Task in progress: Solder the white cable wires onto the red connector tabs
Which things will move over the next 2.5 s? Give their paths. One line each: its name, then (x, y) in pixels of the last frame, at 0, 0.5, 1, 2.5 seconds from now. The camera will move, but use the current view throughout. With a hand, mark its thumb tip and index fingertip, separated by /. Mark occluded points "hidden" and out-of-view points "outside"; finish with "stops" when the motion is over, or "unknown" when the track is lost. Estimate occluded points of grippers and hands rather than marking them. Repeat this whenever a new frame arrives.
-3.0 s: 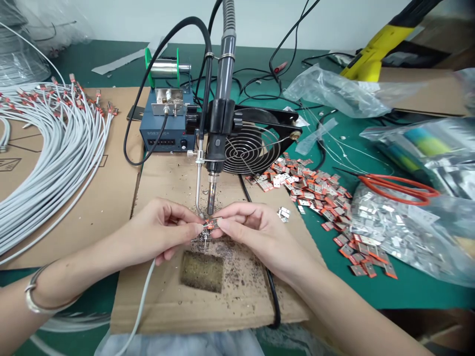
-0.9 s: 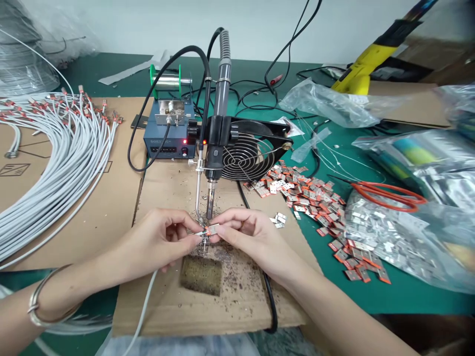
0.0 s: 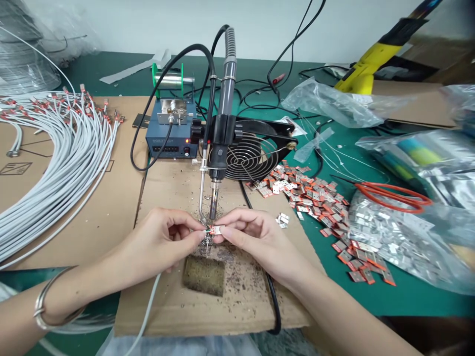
single white cable: (151, 302) (151, 301) (152, 300) outside
red connector tab: (217, 230) (217, 230) (218, 230) outside
left hand: (208, 235)/(207, 243) (208, 233)/(207, 241) (208, 233)/(206, 240) outside
right hand: (216, 230)/(215, 228) (216, 230)/(215, 228) (216, 230)/(216, 228) outside

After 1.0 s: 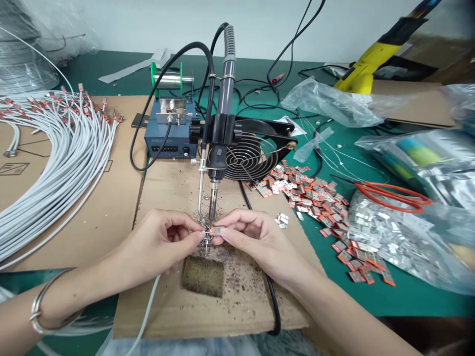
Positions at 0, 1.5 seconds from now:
single white cable: (151, 302) outside
red connector tab: (217, 230) outside
left hand: (207, 234)/(205, 241) outside
right hand: (215, 231)/(215, 229) outside

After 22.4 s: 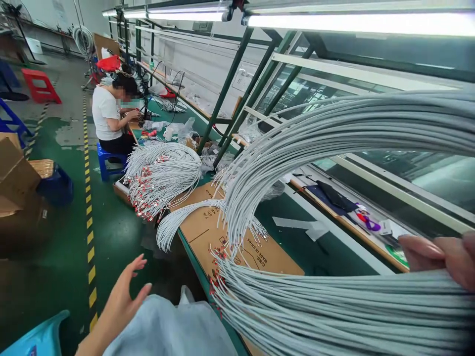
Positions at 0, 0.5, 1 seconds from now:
bundle of white cables with red connectors: hidden (299, 132) (187, 96)
left hand: (146, 279)/(142, 256) (201, 258)/(191, 232) (164, 156)/(164, 140)

